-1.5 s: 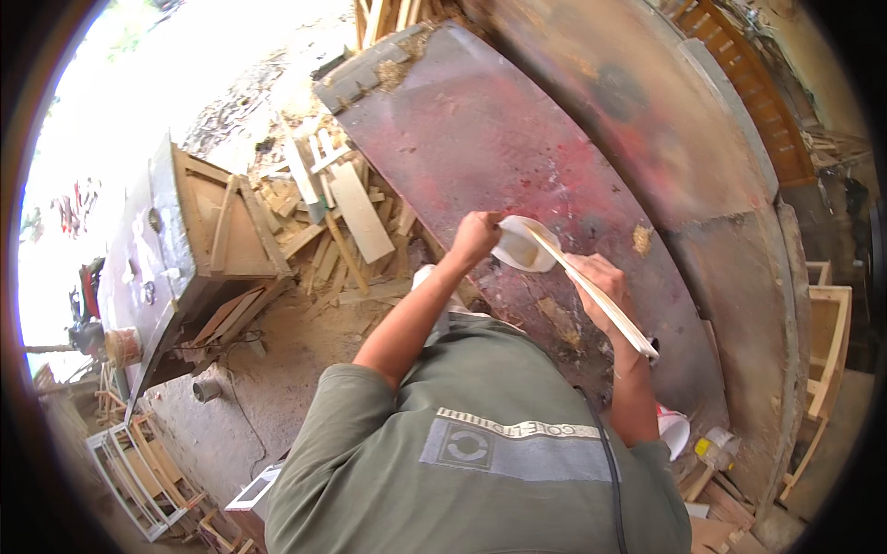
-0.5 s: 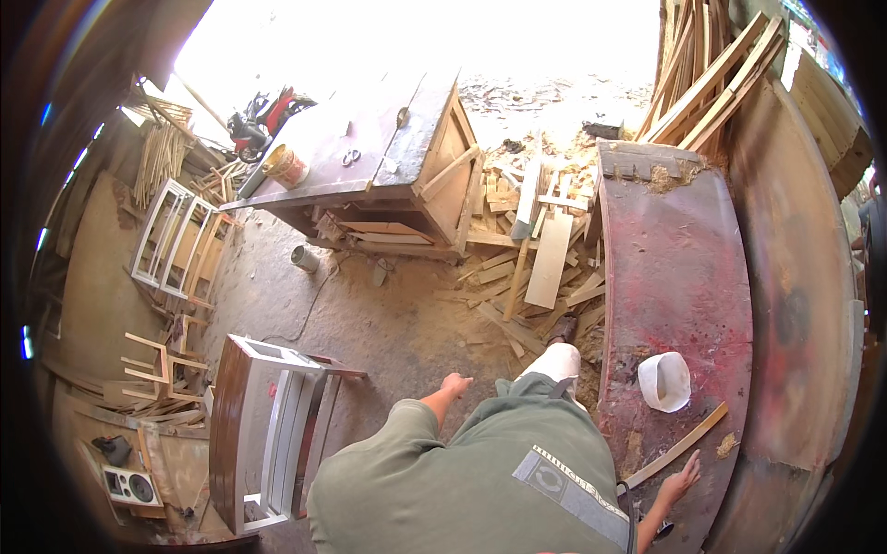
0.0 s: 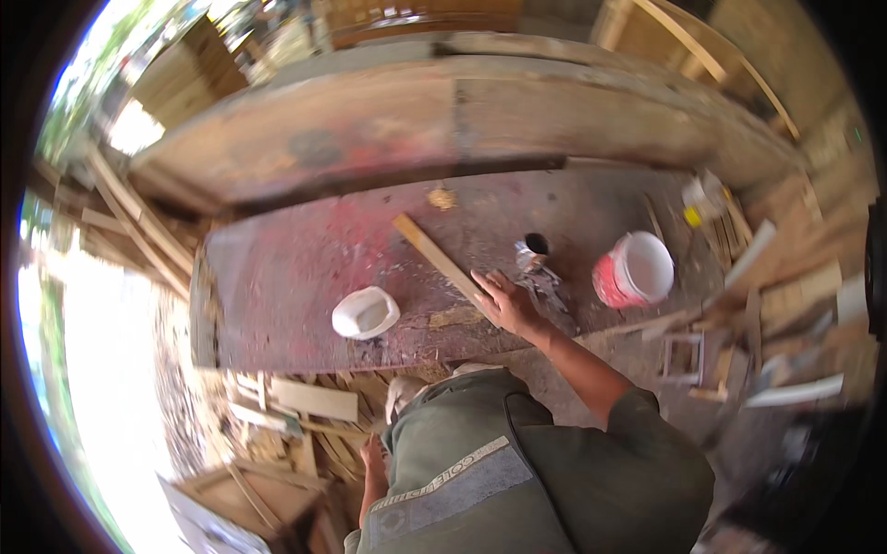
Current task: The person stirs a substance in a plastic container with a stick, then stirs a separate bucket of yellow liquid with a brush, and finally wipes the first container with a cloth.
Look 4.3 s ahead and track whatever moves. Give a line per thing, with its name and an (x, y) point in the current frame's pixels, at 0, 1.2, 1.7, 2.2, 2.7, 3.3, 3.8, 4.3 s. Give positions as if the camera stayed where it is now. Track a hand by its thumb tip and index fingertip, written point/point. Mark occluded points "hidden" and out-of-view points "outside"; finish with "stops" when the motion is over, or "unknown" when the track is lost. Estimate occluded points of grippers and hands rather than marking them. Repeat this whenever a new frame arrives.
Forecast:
flat wooden stirring stick: (443, 263) (496, 277) stops
left hand: (371, 431)/(377, 435) (450, 408)/(449, 414) (551, 359)/(544, 359) (574, 367)/(567, 366) (607, 338)/(595, 336) (579, 354)/(566, 351) (660, 380)/(664, 374) (570, 424)/(559, 431)
right hand: (482, 299)/(476, 274) (560, 454)/(561, 449) (665, 444)/(668, 440) (590, 487)/(585, 490) (602, 469)/(597, 469) (596, 475)/(592, 475) (670, 470)/(669, 469) (691, 417)/(693, 415)

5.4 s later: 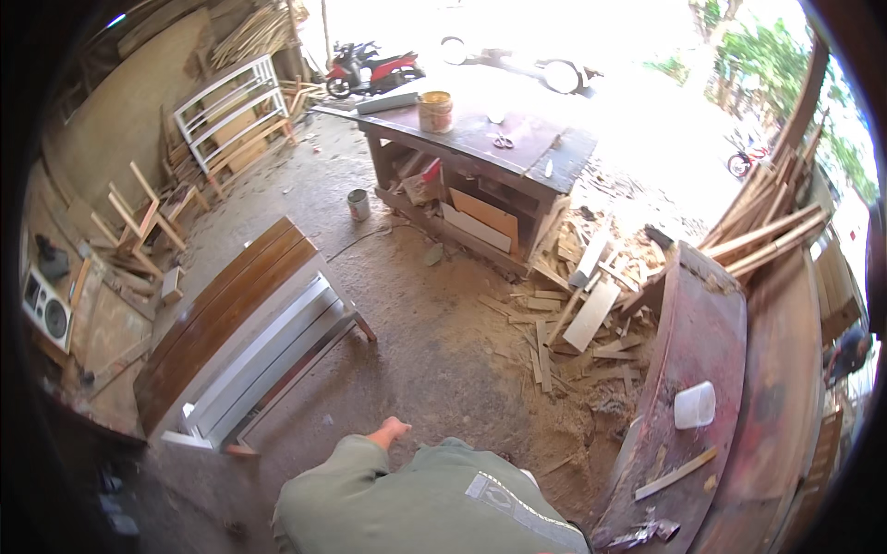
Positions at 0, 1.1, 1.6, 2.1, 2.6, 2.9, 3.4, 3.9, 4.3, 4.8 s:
putty-stained scraper (brush-like tool): hidden (422, 101) (422, 101) (426, 106) (443, 98) (444, 103) (455, 118) (446, 108) (463, 112) (485, 138)
left hand: (412, 427)/(403, 432) (375, 328)/(372, 332) (368, 263)/(368, 272) (354, 199)/(355, 205) (401, 104)/(401, 108) (431, 102)/(433, 103) stops
right hand: (545, 503)/(543, 511) (490, 305)/(493, 309) (467, 244)/(471, 249) (428, 109)/(427, 109) (453, 103)/(458, 103) (449, 114)/(454, 109) (460, 127)/(465, 122) (453, 124)/(447, 111) (462, 128)/(463, 116) (476, 153)/(484, 146)

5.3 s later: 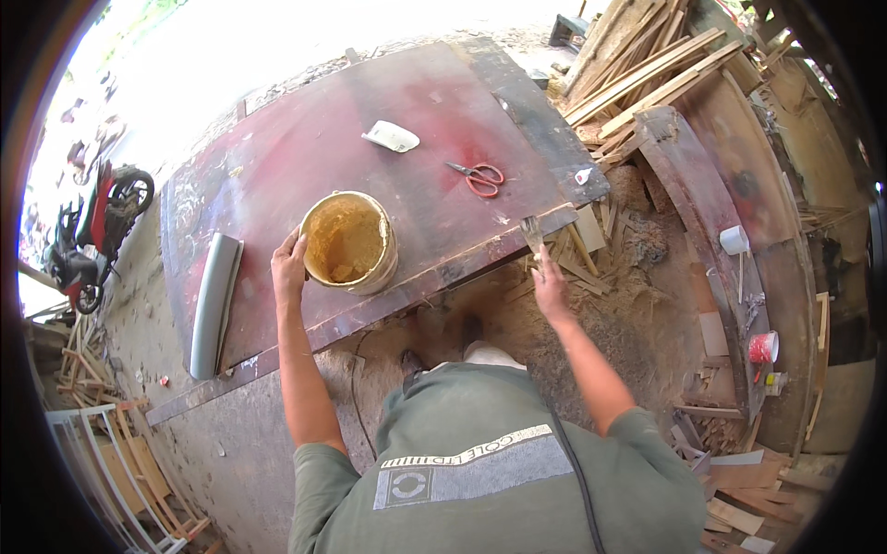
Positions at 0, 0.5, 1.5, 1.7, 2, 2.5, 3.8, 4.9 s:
putty-stained scraper (brush-like tool): (535, 241) (557, 259) (669, 366) (694, 348) (735, 345) (756, 303) (738, 293) (726, 272)
bucket of yellow putty: (348, 242) (345, 245) (410, 241) stops
left hand: (306, 234)/(306, 224) (304, 238)/(306, 229) (635, 293)/(635, 279) (645, 283)/(638, 271) (696, 267)/(688, 260) (734, 243)/(725, 239) (738, 272)/(738, 268) (728, 258)/(736, 253)
right hand: (534, 275)/(544, 249) (563, 281)/(556, 281) (670, 375)/(668, 377) (697, 358)/(698, 358) (738, 350)/(739, 350) (762, 311)/(760, 308) (749, 300)/(749, 293) (740, 278)/(738, 279)

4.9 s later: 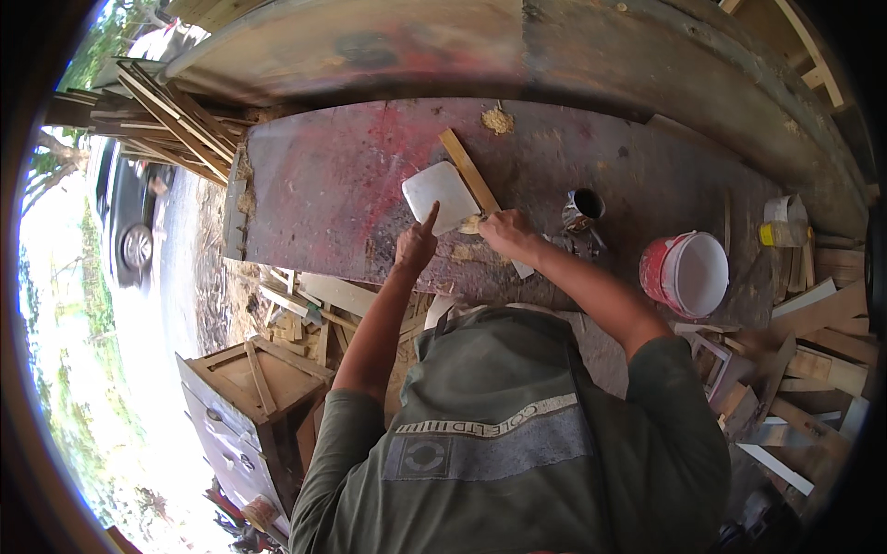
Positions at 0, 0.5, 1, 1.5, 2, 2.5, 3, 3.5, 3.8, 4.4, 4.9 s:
white plastic container: (439, 197) (441, 194) (440, 194) (441, 191) (441, 186) (445, 183) (452, 193) (466, 194) stops
putty-stained scraper (brush-like tool): (473, 224) (470, 223) (459, 225) (481, 213) (469, 218) (455, 226) (480, 205) (510, 205) (512, 208) (495, 226) (497, 228)
left hand: (429, 236)/(437, 201) (430, 234)/(438, 196) (425, 233)/(434, 195) (429, 225)/(433, 188) (426, 211)/(426, 182) (428, 210)/(429, 181) (435, 210)/(433, 185) (477, 222)/(467, 185) (490, 227)/(478, 190) (476, 225)/(470, 188) (471, 230)/(469, 192)
right hand: (486, 231)/(488, 230) (483, 232)/(487, 232) (477, 234)/(477, 232) (493, 243)/(489, 213) (478, 239)/(480, 214) (470, 246)/(470, 219) (488, 236)/(490, 210) (531, 236)/(518, 210) (527, 241)/(518, 214) (511, 254)/(505, 229) (505, 255)/(500, 232)

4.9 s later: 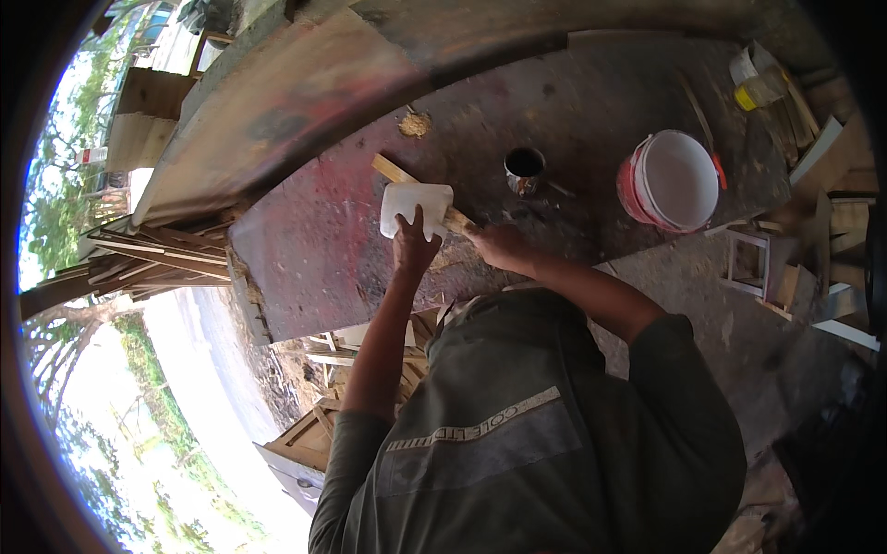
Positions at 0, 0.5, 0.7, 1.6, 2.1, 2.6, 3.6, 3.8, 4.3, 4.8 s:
putty-stained scraper (brush-like tool): (462, 224) (448, 208) (443, 205) (443, 210) (426, 232) (427, 231) (437, 221) (437, 219) (436, 202) (438, 197)
left hand: (437, 238)/(417, 204) (424, 232)/(409, 200) (416, 233)/(404, 201) (412, 236)/(401, 204) (408, 228)/(398, 196) (410, 227)/(400, 197) (413, 223)/(405, 192) stops
right hand: (481, 246)/(467, 227) (465, 229)/(448, 215) (463, 229)/(445, 215) (460, 243)/(444, 225) (445, 240)/(437, 226) (443, 232)/(441, 224) (447, 229)/(448, 220) (448, 228)/(450, 221) (444, 217)/(444, 209) (448, 212)/(445, 200)

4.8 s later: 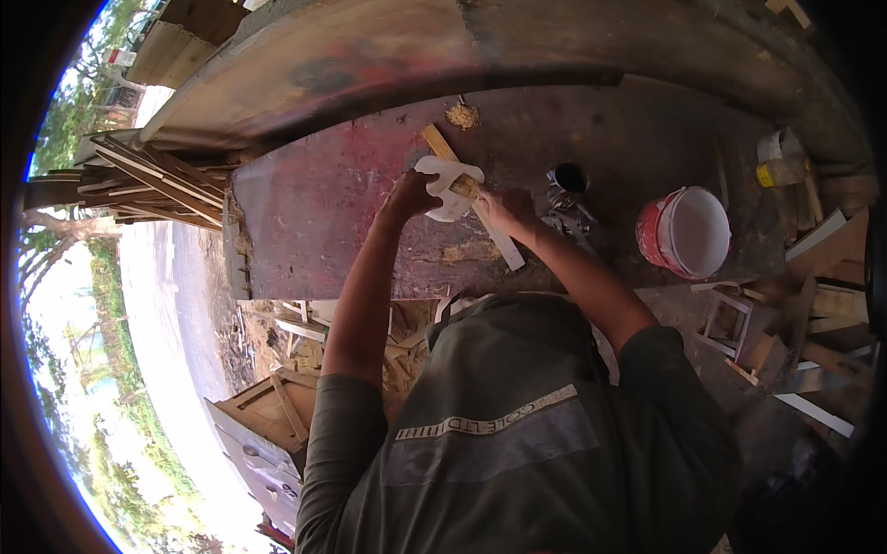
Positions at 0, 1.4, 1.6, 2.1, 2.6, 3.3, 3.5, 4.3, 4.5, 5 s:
white plastic container: (449, 187) (453, 188) (454, 189) (455, 190) (452, 191) (454, 191) (452, 190) (426, 211) (426, 211) (420, 215)
putty-stained scraper (brush-like tool): (471, 190) (487, 203) (471, 225) (476, 201) (460, 226) (460, 224) (465, 214) (449, 205) (457, 200) (473, 233)
left hand: (439, 202)/(440, 172) (448, 206)/(451, 176) (449, 208)/(451, 176) (446, 208)/(448, 178) (441, 208)/(442, 178) (440, 209)/(443, 177) (441, 208)/(444, 176) (412, 240)/(403, 231) (397, 222)/(379, 212) (400, 194)/(404, 185)
right hand: (478, 207)/(476, 194) (498, 224)/(497, 209) (489, 231)/(487, 218) (479, 216)/(481, 204) (477, 227)/(477, 222) (468, 222)/(466, 222) (462, 215)/(461, 214) (468, 223)/(465, 201) (480, 224)/(476, 197) (492, 262)/(492, 230)

